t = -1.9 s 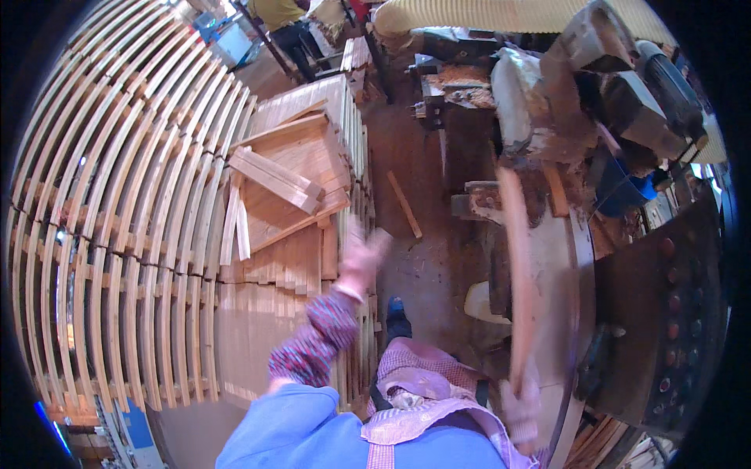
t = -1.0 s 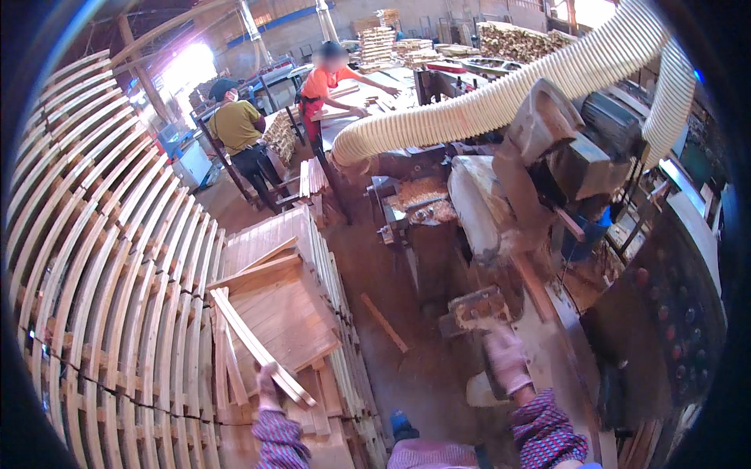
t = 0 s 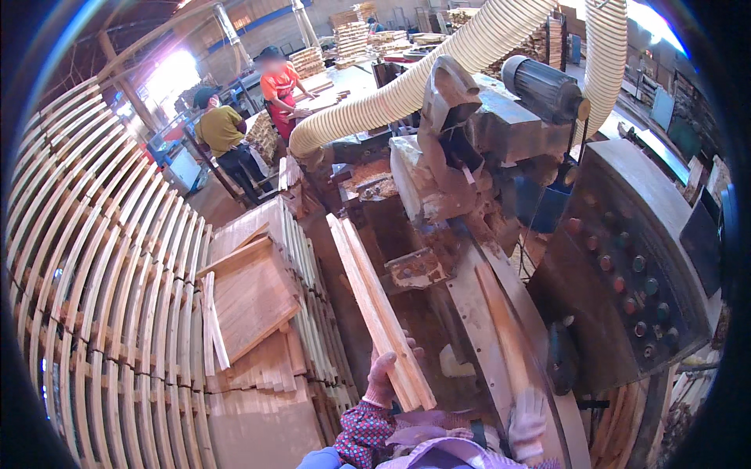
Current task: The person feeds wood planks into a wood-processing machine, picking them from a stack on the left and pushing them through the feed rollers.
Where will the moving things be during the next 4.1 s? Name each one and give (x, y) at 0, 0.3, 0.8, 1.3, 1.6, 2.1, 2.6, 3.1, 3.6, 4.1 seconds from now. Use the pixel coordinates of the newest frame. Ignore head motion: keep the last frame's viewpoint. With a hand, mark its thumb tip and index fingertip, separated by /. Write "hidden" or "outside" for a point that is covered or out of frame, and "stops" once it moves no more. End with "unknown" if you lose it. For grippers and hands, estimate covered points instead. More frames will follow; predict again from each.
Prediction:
wooden plank: (507, 334) (485, 267) (468, 236) hidden hidden hidden hidden hidden hidden hidden
wooden plank: (385, 311) (377, 289) (420, 302) (483, 270) (471, 250) (460, 228) hidden hidden hidden hidden
wooden plank: (378, 312) (370, 291) (392, 313) (374, 309) (364, 309) (475, 333) (491, 270) (465, 238) hidden hidden
wooden plank: (372, 313) (365, 292) (387, 315) (372, 310) (362, 309) (401, 314) (385, 311) (433, 296) (491, 278) (469, 244)
left hand: (393, 354)/(401, 330) (394, 344)/(393, 316) (414, 370)/(414, 335) (396, 365)/(392, 339) (399, 363)/(369, 331) (427, 345)/(411, 326) (407, 343)/(398, 328) (400, 348)/(378, 320) (233, 342)/(205, 337) (233, 331)/(238, 336)
right hand: (517, 410)/(523, 392) (498, 302)/(499, 283) (442, 385)/(445, 357) (503, 329)/(507, 307) (461, 281)/(461, 268) (497, 432)/(510, 404) (505, 315)/(508, 296) (461, 395)/(476, 365) (524, 339)/(530, 321) (446, 304)/(453, 288)

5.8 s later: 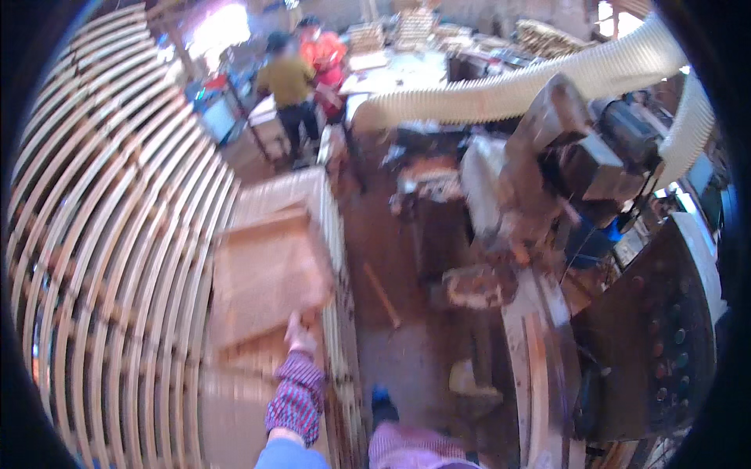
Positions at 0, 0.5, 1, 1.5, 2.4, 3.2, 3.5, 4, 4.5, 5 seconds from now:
wooden plank: (537, 381) (538, 288) (536, 265) hidden hidden hidden hidden hidden hidden hidden
wooden plank: (276, 324) (294, 345) (490, 360) (538, 296) hidden hidden hidden hidden hidden hidden
wooden plank: hidden (293, 350) (451, 350) (433, 344) (538, 306) (534, 261) hidden hidden hidden hidden
wooden plank: hidden hidden hidden (291, 320) (277, 314) (538, 378) (552, 316) (528, 274) hidden hidden
wooden plank: hidden hidden hidden hidden (276, 305) (445, 349) (450, 356) (507, 347) (543, 304) (525, 274)
wooden plank: hidden hidden hidden hidden hidden hidden hidden (277, 300) (282, 295) (300, 336)
wooden plank: hidden hidden hidden hidden hidden hidden hidden hidden (280, 289) (301, 343)
left hand: (305, 311)/(315, 308) (299, 344)/(310, 341) (449, 381)/(453, 374) (450, 373)/(445, 363) (276, 302)/(283, 299) (451, 363)/(452, 354) (453, 370)/(450, 362) (412, 360)/(412, 350) (291, 286)/(297, 301) (308, 339)/(324, 339)
right hand: (530, 432)/(547, 416) (531, 332)/(543, 313) (493, 459)/(507, 437) (539, 341)/(548, 320) (547, 360)/(555, 341) (521, 461)/(538, 439) (548, 360)/(555, 343) (504, 444)/(524, 415) (552, 354)/(556, 331) (451, 352)/(453, 336)

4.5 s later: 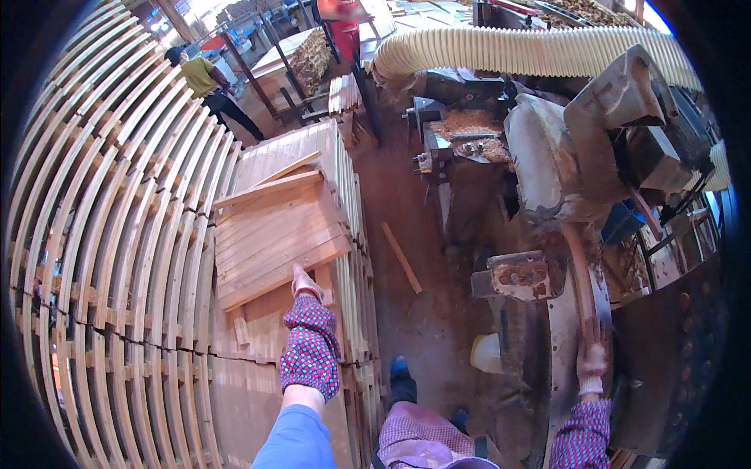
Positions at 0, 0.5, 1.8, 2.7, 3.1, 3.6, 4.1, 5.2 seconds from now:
wooden plank: (583, 293) (582, 269) hidden hidden hidden hidden hidden hidden
wooden plank: (286, 277) (312, 344) (590, 282) hidden hidden hidden hidden hidden
wooden plank: (284, 267) (313, 346) (553, 364) (588, 284) hidden hidden hidden hidden
wooden plank: hidden hidden (300, 314) (314, 297) (484, 371) (588, 302) (585, 266) hidden
wooden plank: hidden hidden hidden (311, 303) (450, 349) (484, 346) (550, 337) (573, 254)
left hand: (297, 262)/(304, 277) (321, 335)/(338, 332) (519, 381)/(512, 364) (299, 301)/(314, 297) (456, 366)/(460, 356) (494, 364)/(490, 349) (503, 352)/(490, 329) (321, 348)/(312, 340)
right hand: (584, 346)/(591, 322) (492, 356)/(493, 335) (535, 446)/(552, 417) (536, 331)/(546, 307) (490, 453)/(509, 420) (574, 364)/(585, 347) (531, 440)/(553, 412) (523, 373)/(526, 355)

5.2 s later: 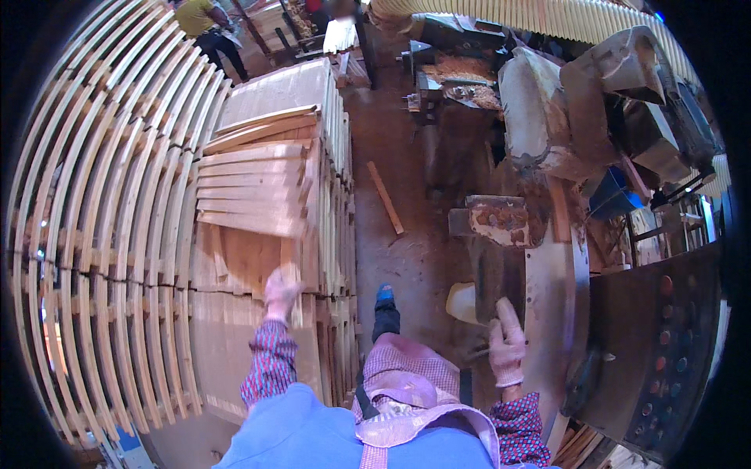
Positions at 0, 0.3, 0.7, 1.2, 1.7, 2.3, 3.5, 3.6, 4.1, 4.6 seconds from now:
wooden plank: hidden (329, 355) (498, 293) (573, 269) (561, 238) hidden hidden hidden hidden hidden
wooden plank: hidden (321, 345) (460, 273) (491, 269) (525, 273) (570, 248) hidden hidden hidden hidden
wooden plank: hidden (230, 292) (230, 292) (230, 292) (230, 292) (233, 291) (561, 254) (562, 243) (573, 239) hidden
wooden plank: hidden hidden hidden hidden hidden (246, 280) (227, 280) (229, 290) (453, 310) (563, 259)
wooden plank: hidden hidden hidden hidden hidden hidden (240, 305) (247, 317) (434, 328) (435, 275)
left hand: (299, 278)/(291, 270) (337, 385)/(347, 375) (469, 370)/(468, 331) (479, 363)/(481, 326) (463, 339)/(453, 312) (260, 315)/(255, 313) (249, 299)/(253, 298) (258, 315)/(264, 312) (455, 361)/(449, 349) (452, 324)/(446, 319)
right hand: (497, 324)/(501, 305) (453, 364)/(452, 347) (472, 397)/(493, 362) (552, 334)/(564, 317) (500, 392)/(522, 364) (565, 307)/(575, 290) (562, 317)/(573, 300) (562, 295)/(575, 278) (462, 412)/(488, 372) (551, 327)/(566, 311)

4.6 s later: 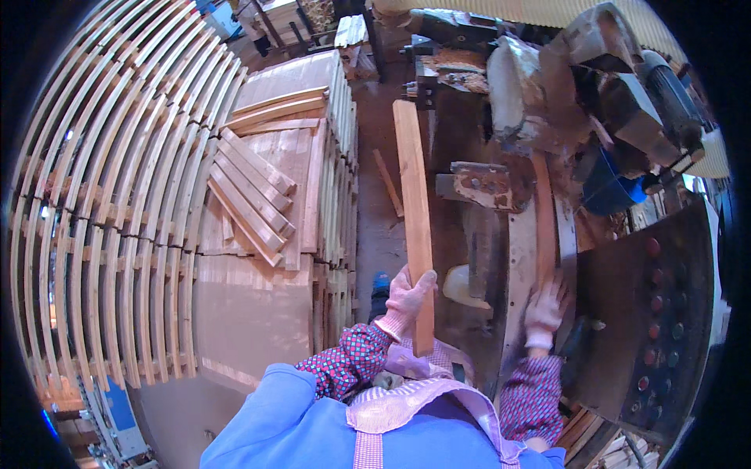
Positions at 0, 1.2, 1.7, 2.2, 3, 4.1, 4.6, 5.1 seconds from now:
wooden plank: (417, 225) (549, 310) (541, 186) hidden hidden hidden hidden hidden
wooden plank: (243, 223) (247, 217) (302, 221) (523, 279) (527, 188) hidden hidden hidden
wooden plank: (248, 209) (248, 209) (248, 209) (248, 209) (258, 226) (546, 211) (540, 169) hidden
wooden plank: hidden hidden hidden (247, 207) (253, 229) (417, 208) (516, 310) (543, 207)
left hand: (433, 271)/(428, 269) (252, 243)/(258, 243) (319, 267)/(321, 261) (310, 236)/(285, 227) (280, 241)/(284, 237) (437, 272)/(431, 255) (327, 217)/(286, 205) (270, 215)/(275, 215)
right hand: (538, 294)/(553, 277) (529, 364)/(545, 350) (523, 207)/(531, 189) (503, 375)/(524, 352) (474, 242)/(480, 221) (537, 256)/(545, 238) (488, 398)/(517, 380) (550, 259)/(565, 246)

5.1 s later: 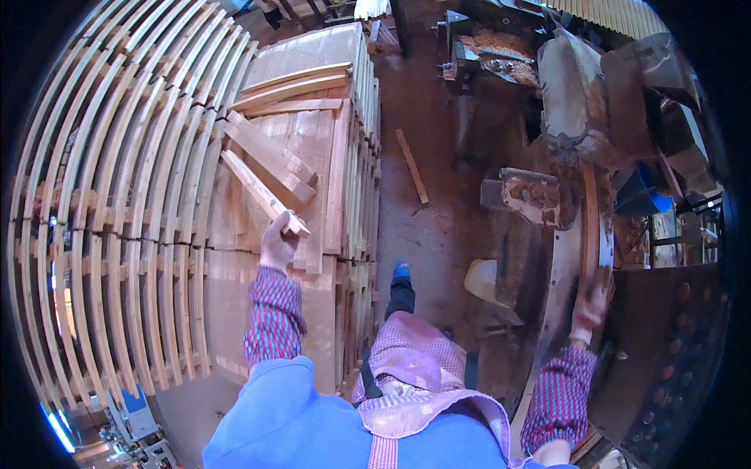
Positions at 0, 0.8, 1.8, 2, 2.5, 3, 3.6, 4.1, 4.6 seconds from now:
wooden plank: (264, 191) (569, 331) (590, 185) hidden hidden hidden hidden hidden hidden
wooden plank: (259, 196) (502, 243) (562, 334) (585, 270) (590, 249) (616, 247) hidden hidden hidden
wooden plank: hidden (271, 150) (271, 150) (277, 142) (263, 157) (500, 341) (580, 355) (612, 247) (620, 211)
wooden plank: hidden (268, 155) (268, 155) (274, 147) (261, 161) (470, 329) (571, 336) (542, 280) (570, 333)
small bunch of wooden planks: (270, 162) (270, 162) (270, 162) (271, 156) (261, 169) (444, 327) (558, 335) (526, 281) (550, 305)
left hand: (288, 213)/(294, 212) (487, 352)/(497, 306) (360, 200)/(323, 189) (301, 149)/(263, 170) (273, 178)/(280, 181) (415, 363)/(442, 307) (510, 369)/(527, 331) (501, 343)/(509, 300) (507, 360)/(522, 320)
right hand: (587, 280)/(603, 269) (527, 380)/(548, 367) (527, 407)/(552, 396) (565, 345)/(579, 332) (581, 281)/(588, 261) (464, 348)/(486, 305) (517, 402)/(546, 387) (570, 264)/(579, 250) (516, 396)/(539, 380)

